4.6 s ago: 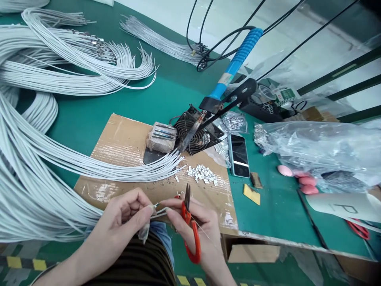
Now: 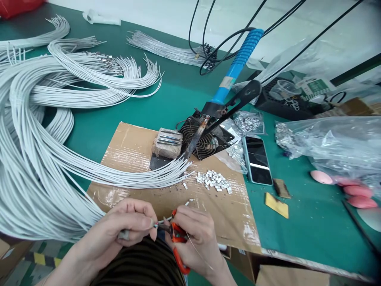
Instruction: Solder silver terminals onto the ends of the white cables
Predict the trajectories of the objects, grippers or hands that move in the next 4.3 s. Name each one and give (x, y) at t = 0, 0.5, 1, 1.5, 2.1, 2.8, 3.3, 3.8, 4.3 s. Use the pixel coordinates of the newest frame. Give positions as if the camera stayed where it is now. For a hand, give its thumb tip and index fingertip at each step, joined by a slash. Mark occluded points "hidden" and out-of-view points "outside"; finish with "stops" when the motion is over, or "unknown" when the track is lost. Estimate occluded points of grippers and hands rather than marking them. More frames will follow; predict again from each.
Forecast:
red-handled scissors: (177, 236) (171, 237) (186, 226) (176, 230) (176, 231) (176, 233) (174, 234) (192, 228) (176, 230)
white cable: (135, 231) (135, 231) (135, 214) (137, 217) (137, 218) (138, 220) (139, 222) (138, 219) (137, 218)
thin solder wire: (199, 253) (187, 248) (193, 250) (200, 252) (199, 252) (198, 257) (192, 256) (194, 252) (196, 249)
left hand: (156, 221)/(153, 235) (156, 219)/(154, 232) (154, 200)/(153, 213) (157, 204)/(154, 217) (160, 206)/(154, 221) (163, 210)/(155, 223) (168, 212)/(161, 223) (158, 208)/(155, 219) (156, 207)/(153, 219)
right hand: (169, 219)/(184, 242) (167, 214)/(177, 240) (175, 207)/(190, 232) (172, 218)/(187, 239) (171, 218)/(186, 240) (172, 214)/(184, 241) (169, 216)/(176, 240) (183, 208)/(196, 234) (169, 214)/(185, 237)

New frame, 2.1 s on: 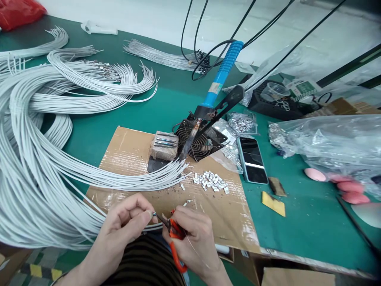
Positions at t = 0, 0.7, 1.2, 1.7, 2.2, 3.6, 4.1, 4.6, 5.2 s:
red-handled scissors: (174, 232) (174, 234) (173, 236) (190, 229) (174, 232) (173, 237) (182, 233) (176, 230) (176, 231)
thin solder wire: (197, 253) (196, 257) (190, 256) (192, 253) (194, 250) (185, 252) (198, 247) (196, 249) (196, 253)
left hand: (157, 207)/(151, 222) (159, 210)/(153, 224) (164, 212)/(158, 224) (156, 210)/(152, 220) (154, 208)/(151, 221) (161, 212)/(159, 225) (157, 205)/(153, 217) (155, 205)/(152, 220) (158, 207)/(154, 221)
right hand: (169, 219)/(183, 240) (170, 215)/(182, 242) (167, 218)/(174, 242) (181, 209)/(194, 235) (167, 216)/(183, 238) (168, 217)/(176, 244) (174, 217)/(189, 242) (170, 218)/(186, 239) (170, 217)/(185, 242)

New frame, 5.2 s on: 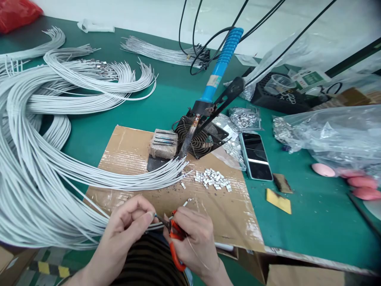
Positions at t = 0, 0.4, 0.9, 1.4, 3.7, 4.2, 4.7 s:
red-handled scissors: (174, 232) (174, 231) (219, 222) (173, 232) (334, 217) stops
white cable: (135, 220) (135, 221) (130, 219) (133, 218) (150, 198) (146, 194) (153, 199)
thin solder wire: (196, 253) (195, 254) (195, 252) (195, 250) hidden (204, 206) (205, 209)
left hand: (155, 207)/(152, 222) (157, 207)/(152, 222) (152, 207)/(150, 217) (148, 203)/(150, 216) (164, 188)/(165, 194) (160, 180)/(160, 186) (168, 190)/(167, 197)
right hand: (170, 216)/(184, 242) (170, 212)/(181, 238) (207, 207)/(211, 236) (166, 220)/(182, 237) (193, 207)/(167, 230) (187, 189)/(173, 191) (170, 191)/(166, 193)

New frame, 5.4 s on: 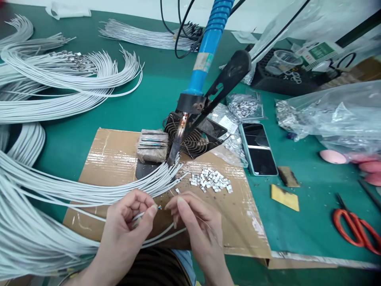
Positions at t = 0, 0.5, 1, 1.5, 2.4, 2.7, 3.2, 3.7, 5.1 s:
white cable: (138, 217) (138, 217) (137, 213) (141, 214) (142, 213) (144, 215) (148, 214) (149, 212) (147, 185)
thin solder wire: (205, 224) (202, 235) (211, 241) (213, 223) (211, 237) (212, 229) (210, 228) (208, 225) (208, 209)
small silver terminal: (177, 191) (177, 191) (178, 190) (177, 203) (169, 215) (173, 209) (169, 209) (168, 208) (167, 179)
left hand: (156, 204)/(154, 211) (156, 206)/(152, 211) (159, 205)/(153, 207) (162, 206)/(157, 211) (164, 206)/(157, 213) (165, 209)/(160, 215) (166, 209)/(164, 216) (166, 207)/(164, 215) (156, 178)/(157, 184)
right hand: (175, 199)/(166, 213) (185, 198)/(183, 212) (181, 189)/(177, 192) (180, 201)/(175, 201) (171, 211)/(167, 208) (176, 204)/(173, 208) (171, 204)/(167, 204) (171, 204)/(168, 202) (181, 183)/(182, 192)

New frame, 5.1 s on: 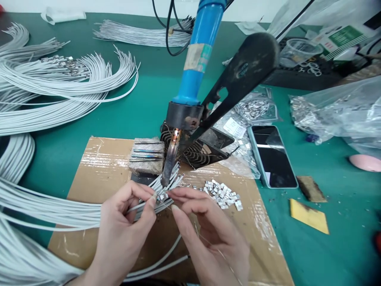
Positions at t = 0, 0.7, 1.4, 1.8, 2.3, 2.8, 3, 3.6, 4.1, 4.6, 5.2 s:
white cable: (138, 207) (140, 198) (141, 197) (140, 197) (139, 197) (140, 197) (140, 197) (140, 199) (140, 199) (141, 202) (142, 202)
thin solder wire: (210, 246) (208, 235) (209, 235) (208, 235) (209, 237) (209, 235) (209, 236) (209, 235) (208, 237) (207, 238) (206, 240)
left hand: (150, 196)/(150, 205) (155, 187)/(156, 196) (154, 187)/(154, 197) (154, 186)/(155, 195) (155, 187)/(155, 196) (156, 188)/(156, 196) (155, 188)/(157, 196) (155, 188)/(156, 198) (156, 190)/(157, 198) (155, 191)/(154, 200) (157, 190)/(156, 201)
right hand: (177, 206)/(178, 220) (175, 196)/(178, 208) (176, 196)/(179, 211) (175, 196)/(178, 209) (176, 196)/(177, 209) (175, 195)/(177, 208) (175, 195)/(176, 207) (175, 196)/(176, 207) (174, 196)/(175, 207) stops

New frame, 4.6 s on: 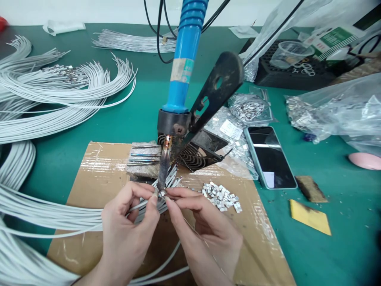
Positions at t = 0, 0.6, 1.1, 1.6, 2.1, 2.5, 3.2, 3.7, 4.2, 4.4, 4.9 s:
white cable: (139, 206) (139, 206) (139, 205) (138, 204) (138, 204) (138, 204) (138, 205) (138, 205) (138, 207) (138, 209) (139, 227)
thin solder wire: (203, 241) (201, 244) (202, 243) (201, 242) (201, 243) (200, 244) (199, 243) (196, 247) (199, 245) (198, 247) (209, 243)
small silver terminal: (162, 194) (162, 193) (162, 193) (162, 193) (162, 193) (162, 192) (163, 194) (162, 193) (162, 195) (162, 196) (160, 206)
left hand: (152, 194)/(151, 204) (154, 194)/(153, 205) (154, 193)/(153, 203) (152, 194)/(152, 205) (153, 193)/(154, 204) (154, 193)/(155, 204) (152, 193)/(153, 204) (151, 193)/(152, 204) (150, 194)/(152, 204) (153, 196)/(153, 206) (150, 211)/(150, 219)
right hand: (170, 201)/(170, 211) (170, 201)/(169, 212) (170, 200)/(170, 211) (170, 201)/(170, 213) (170, 201)/(169, 212) (170, 202)/(169, 210) (170, 200)/(168, 208) (169, 198)/(165, 205) (170, 202)/(168, 210) (170, 202)/(168, 211) (178, 197)/(172, 207)

